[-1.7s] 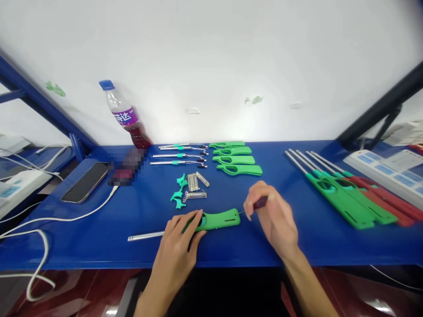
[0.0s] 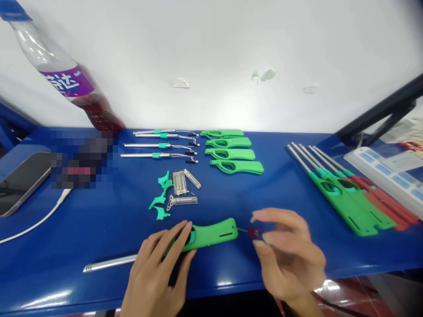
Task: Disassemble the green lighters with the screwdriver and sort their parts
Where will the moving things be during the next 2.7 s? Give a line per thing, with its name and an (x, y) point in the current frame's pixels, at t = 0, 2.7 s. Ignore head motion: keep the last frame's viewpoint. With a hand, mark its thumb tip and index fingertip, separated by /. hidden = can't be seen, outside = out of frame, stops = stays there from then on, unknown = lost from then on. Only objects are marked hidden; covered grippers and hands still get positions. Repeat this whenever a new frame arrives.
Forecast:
right hand: (257, 234)/(263, 241) (263, 244)/(264, 273)

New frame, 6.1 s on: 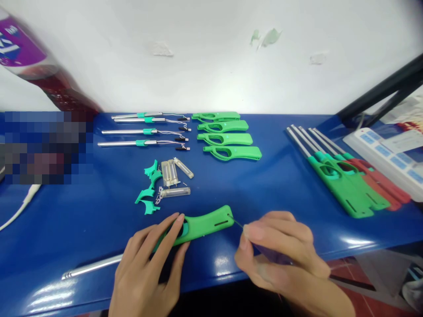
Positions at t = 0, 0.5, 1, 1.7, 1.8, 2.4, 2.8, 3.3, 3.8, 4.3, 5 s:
screwdriver with translucent red-purple handle: (258, 246) (263, 234) (274, 208) (267, 195) (266, 195) (264, 196) (265, 198) (311, 197) (277, 222) (274, 247) (234, 269)
green lighter with long metal nozzle: (174, 232) (175, 233) (174, 233) (172, 235) (172, 235) (173, 234) (171, 237) (172, 240) (202, 253) (201, 250) (198, 248)
teal plastic trigger: (184, 229) (185, 229) (185, 229) (183, 231) (183, 231) (183, 231) (183, 232) (184, 234) (214, 250) (216, 247) (216, 246)
left hand: (179, 239)/(184, 218) (178, 240)/(184, 218) (179, 239)/(185, 217) (178, 239)/(185, 218) (178, 239)/(185, 218) (178, 240)/(183, 218) (171, 245)/(175, 219) (151, 260)/(158, 242) (173, 268)/(187, 251) (174, 261)/(182, 247) (171, 251)/(183, 240)
right hand: (248, 235)/(249, 271) (260, 230)/(270, 268) (261, 206)/(289, 200) (259, 194)/(278, 168) (258, 194)/(279, 165) (252, 195)/(277, 166) (251, 196)/(280, 165) (291, 198)/(286, 174) (242, 231)/(248, 228) (252, 240)/(239, 236) (206, 258)/(206, 236)

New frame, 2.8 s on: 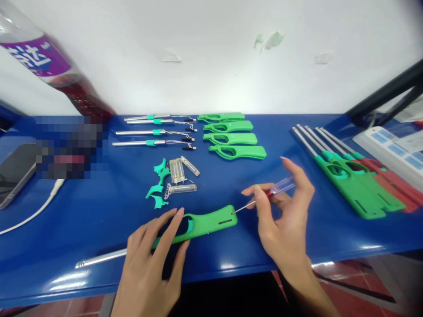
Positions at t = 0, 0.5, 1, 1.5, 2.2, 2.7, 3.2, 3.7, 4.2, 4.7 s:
screwdriver with translucent red-purple handle: (268, 194) (314, 192) (280, 217) (278, 242) (238, 261) (235, 230) (337, 184) (330, 202) (276, 218) (247, 193)
green lighter with long metal nozzle: (178, 229) (179, 232) (207, 244) (207, 243) (204, 241) (202, 238) (206, 238) (206, 233) (203, 230) (200, 232)
green lighter casing half: hidden hidden hidden hidden hidden (221, 216) (309, 193) (297, 199) (295, 195) (295, 195)
teal plastic trigger: (190, 225) (190, 228) (219, 242) (221, 240) (220, 239) (220, 238) (220, 237) (216, 230) (213, 226) (212, 229)
left hand: (179, 237)/(182, 212) (160, 249)/(166, 233) (180, 258)/(193, 242) (181, 251)/(189, 239) (178, 243)/(189, 233) (180, 242)/(190, 235) (180, 241)/(189, 234) (179, 239)/(187, 232) (175, 239)/(181, 231) (176, 239)/(183, 231)
right hand: (255, 193)/(283, 161) (294, 193)/(290, 170) (246, 225)/(251, 223) (256, 236)/(244, 231) (211, 250)/(212, 230) (206, 227)/(214, 208) (297, 173)/(299, 176) (294, 194)/(294, 189) (257, 215)/(262, 221) (226, 193)/(231, 195)

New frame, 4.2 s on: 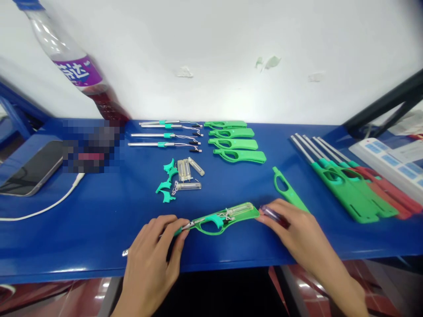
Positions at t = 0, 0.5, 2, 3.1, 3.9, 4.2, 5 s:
screwdriver with translucent red-purple handle: (274, 216) (248, 190) (250, 225) (247, 225) (247, 223) (247, 223) (254, 221)
green lighter with long metal nozzle: (206, 224) (204, 224) (202, 225) (209, 220) (209, 219) (209, 219) (218, 217)
teal plastic trigger: (215, 220) (216, 221) (214, 223) (214, 223) (214, 221) (203, 214) (193, 194)
left hand: (181, 230)/(187, 223) (182, 229)/(189, 222) (176, 233)/(192, 219) (191, 219)/(205, 216) (196, 215)/(205, 213) (184, 209)/(192, 209) (210, 217)/(221, 208)
right hand: (256, 212)/(261, 219) (228, 189)/(233, 192) (228, 228)/(228, 214) (232, 225)/(229, 212) (231, 224)/(228, 211) (232, 224)/(228, 212) (239, 219)/(233, 217)

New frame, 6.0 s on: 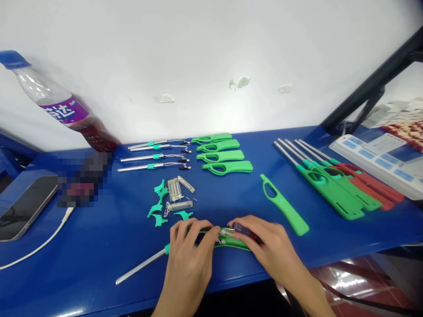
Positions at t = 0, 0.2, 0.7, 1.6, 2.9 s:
screwdriver with translucent red-purple handle: (246, 232) (243, 234) (248, 236) stops
left hand: (207, 233)/(218, 228) (208, 234)/(218, 232) (210, 239)/(222, 235) (211, 239)/(220, 244) (210, 239)/(221, 235)
right hand: (234, 233)/(229, 226) (228, 238)/(227, 233) (234, 237)/(232, 233) stops

